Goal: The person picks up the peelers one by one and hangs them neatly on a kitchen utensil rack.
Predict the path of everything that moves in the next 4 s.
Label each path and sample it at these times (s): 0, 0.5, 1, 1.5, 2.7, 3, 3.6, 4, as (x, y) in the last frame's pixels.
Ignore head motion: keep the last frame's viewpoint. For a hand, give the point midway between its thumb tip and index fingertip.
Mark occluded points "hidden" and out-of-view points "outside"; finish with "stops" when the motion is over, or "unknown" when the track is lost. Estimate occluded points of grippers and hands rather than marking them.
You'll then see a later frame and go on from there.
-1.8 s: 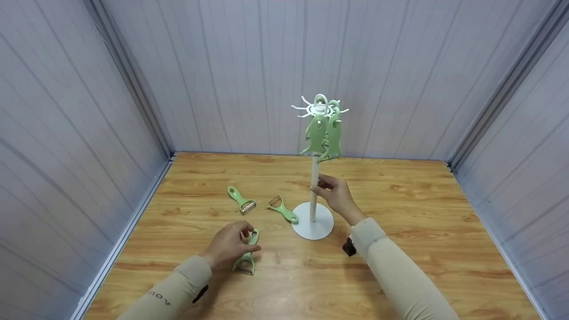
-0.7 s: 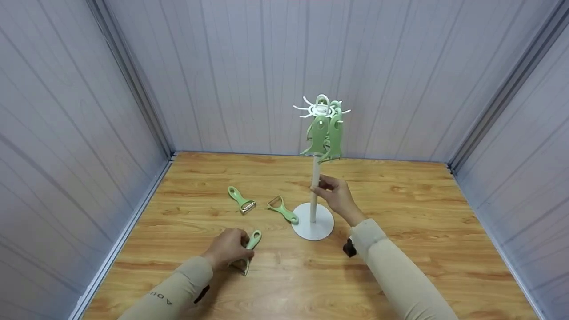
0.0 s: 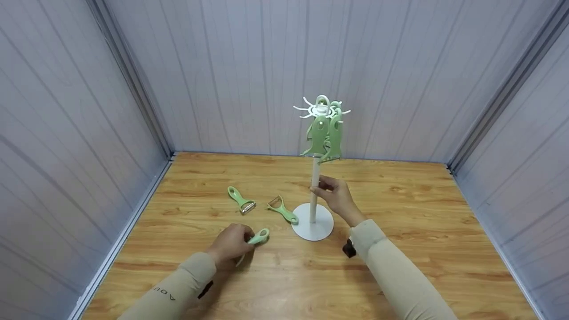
light green peeler: (252, 242) (256, 228) (258, 212) (263, 196) (271, 173) (276, 167) (281, 149) (284, 139)
left hand: (251, 242) (255, 228) (258, 211) (262, 195) (270, 173) (274, 165) (280, 148) (284, 138)

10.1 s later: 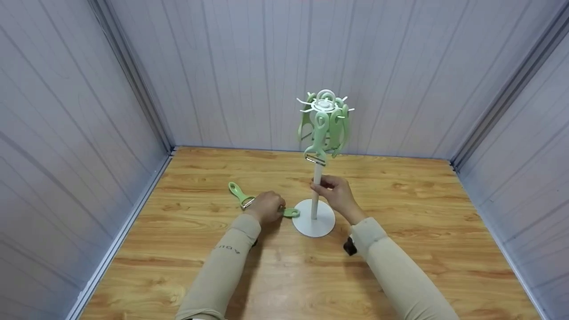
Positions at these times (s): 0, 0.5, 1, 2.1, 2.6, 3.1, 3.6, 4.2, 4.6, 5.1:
light green peeler: (284, 212) (282, 212) (281, 212) (272, 195) (270, 188) (270, 181) (270, 169) (272, 157) (276, 151) (281, 141)
left hand: (280, 208) (277, 214) (275, 212) (271, 197) (268, 189) (271, 178) (270, 167) (272, 155) (276, 148) (281, 138)

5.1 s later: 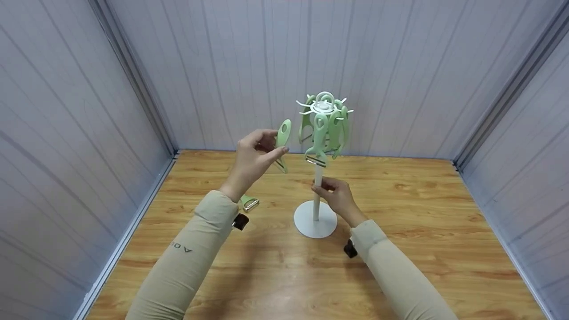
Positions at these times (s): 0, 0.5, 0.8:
light green peeler: (281, 143) (288, 133) (293, 131)
left hand: (282, 140) (288, 131) (293, 128)

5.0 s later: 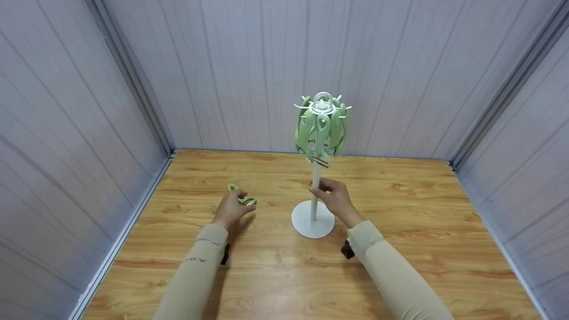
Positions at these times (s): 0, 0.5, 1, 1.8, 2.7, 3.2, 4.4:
light green peeler: (242, 198) (243, 197) (243, 197) (266, 204) (270, 204) (273, 207) (271, 195)
left hand: (248, 199) (246, 201) (251, 208) (262, 216) (267, 206) (268, 209) (273, 195)

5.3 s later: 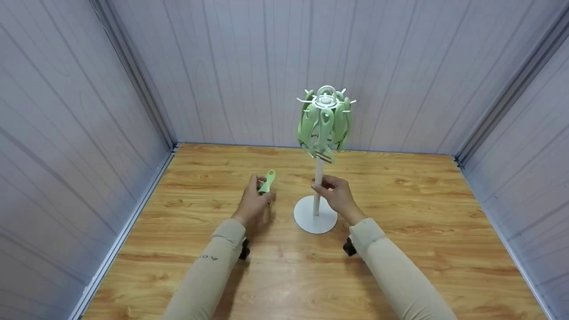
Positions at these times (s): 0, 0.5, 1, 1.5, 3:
light green peeler: (266, 186) (262, 175) (263, 155) (267, 137) (283, 115)
left hand: (268, 184) (265, 171) (264, 154) (267, 137) (284, 116)

